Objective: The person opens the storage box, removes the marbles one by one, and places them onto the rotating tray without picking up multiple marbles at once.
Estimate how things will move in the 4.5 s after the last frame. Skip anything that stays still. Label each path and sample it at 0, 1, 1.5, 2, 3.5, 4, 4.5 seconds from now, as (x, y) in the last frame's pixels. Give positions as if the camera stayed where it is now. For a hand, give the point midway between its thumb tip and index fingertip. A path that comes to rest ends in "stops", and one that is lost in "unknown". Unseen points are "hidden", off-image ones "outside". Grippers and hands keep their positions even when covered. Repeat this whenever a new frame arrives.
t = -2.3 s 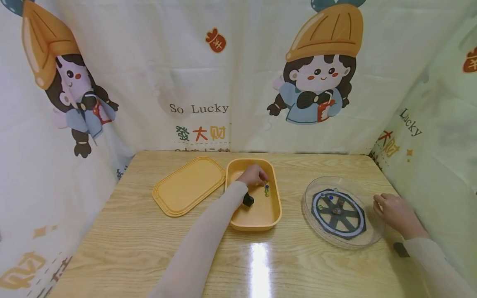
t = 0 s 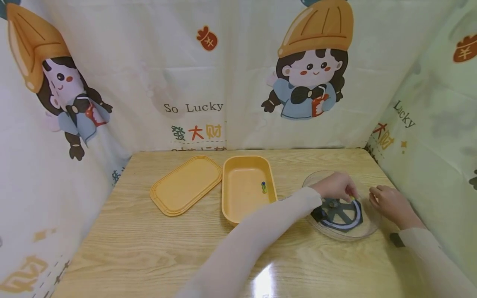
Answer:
green glass marble: (356, 198) (350, 218) stops
left hand: (356, 203) (350, 222) (352, 223) (356, 217) (267, 181) (266, 184) (264, 186)

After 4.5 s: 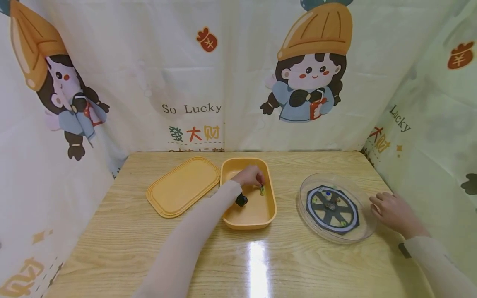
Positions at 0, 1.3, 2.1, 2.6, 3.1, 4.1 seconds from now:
blue glass marble: (262, 185) (277, 169) (312, 188) (312, 193) (311, 196) (313, 201)
left hand: (262, 188) (280, 171) (318, 190) (316, 196) (314, 198) (309, 193)

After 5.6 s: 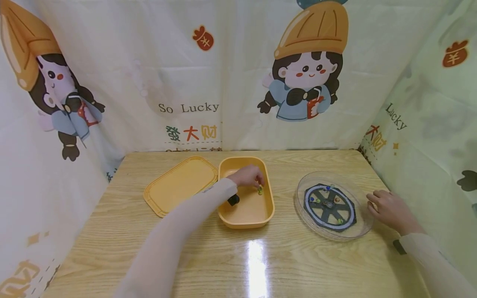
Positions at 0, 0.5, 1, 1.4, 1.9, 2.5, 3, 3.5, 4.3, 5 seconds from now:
green glass marble: (260, 189) (260, 189) (259, 189) (258, 188) (258, 180) (275, 168) (298, 173) (310, 181) (308, 190) (308, 190)
left hand: (261, 188) (259, 190) (258, 192) (257, 191) (259, 183) (276, 170) (301, 175) (313, 183) (312, 192) (310, 194)

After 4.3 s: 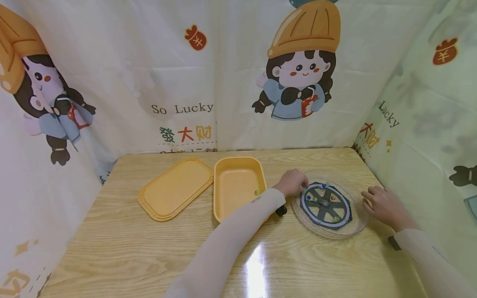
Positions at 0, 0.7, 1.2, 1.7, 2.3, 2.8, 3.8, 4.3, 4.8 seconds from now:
yellow-green glass marble: (256, 192) (256, 192) (256, 192) (256, 192) (256, 192) (256, 192) (255, 192) (255, 191) (259, 173)
left hand: (307, 191) (306, 192) (311, 188) (289, 189) (263, 189) (257, 192) (256, 196) (256, 194) (261, 176)

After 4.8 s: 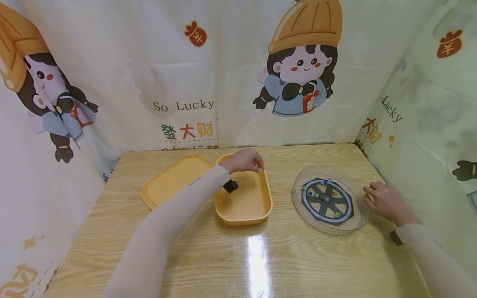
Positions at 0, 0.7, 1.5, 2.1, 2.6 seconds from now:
yellow-green glass marble: (260, 170) (309, 177) (324, 205) (323, 213) hidden
left hand: (262, 173) (311, 180) (327, 209) (328, 215) unknown

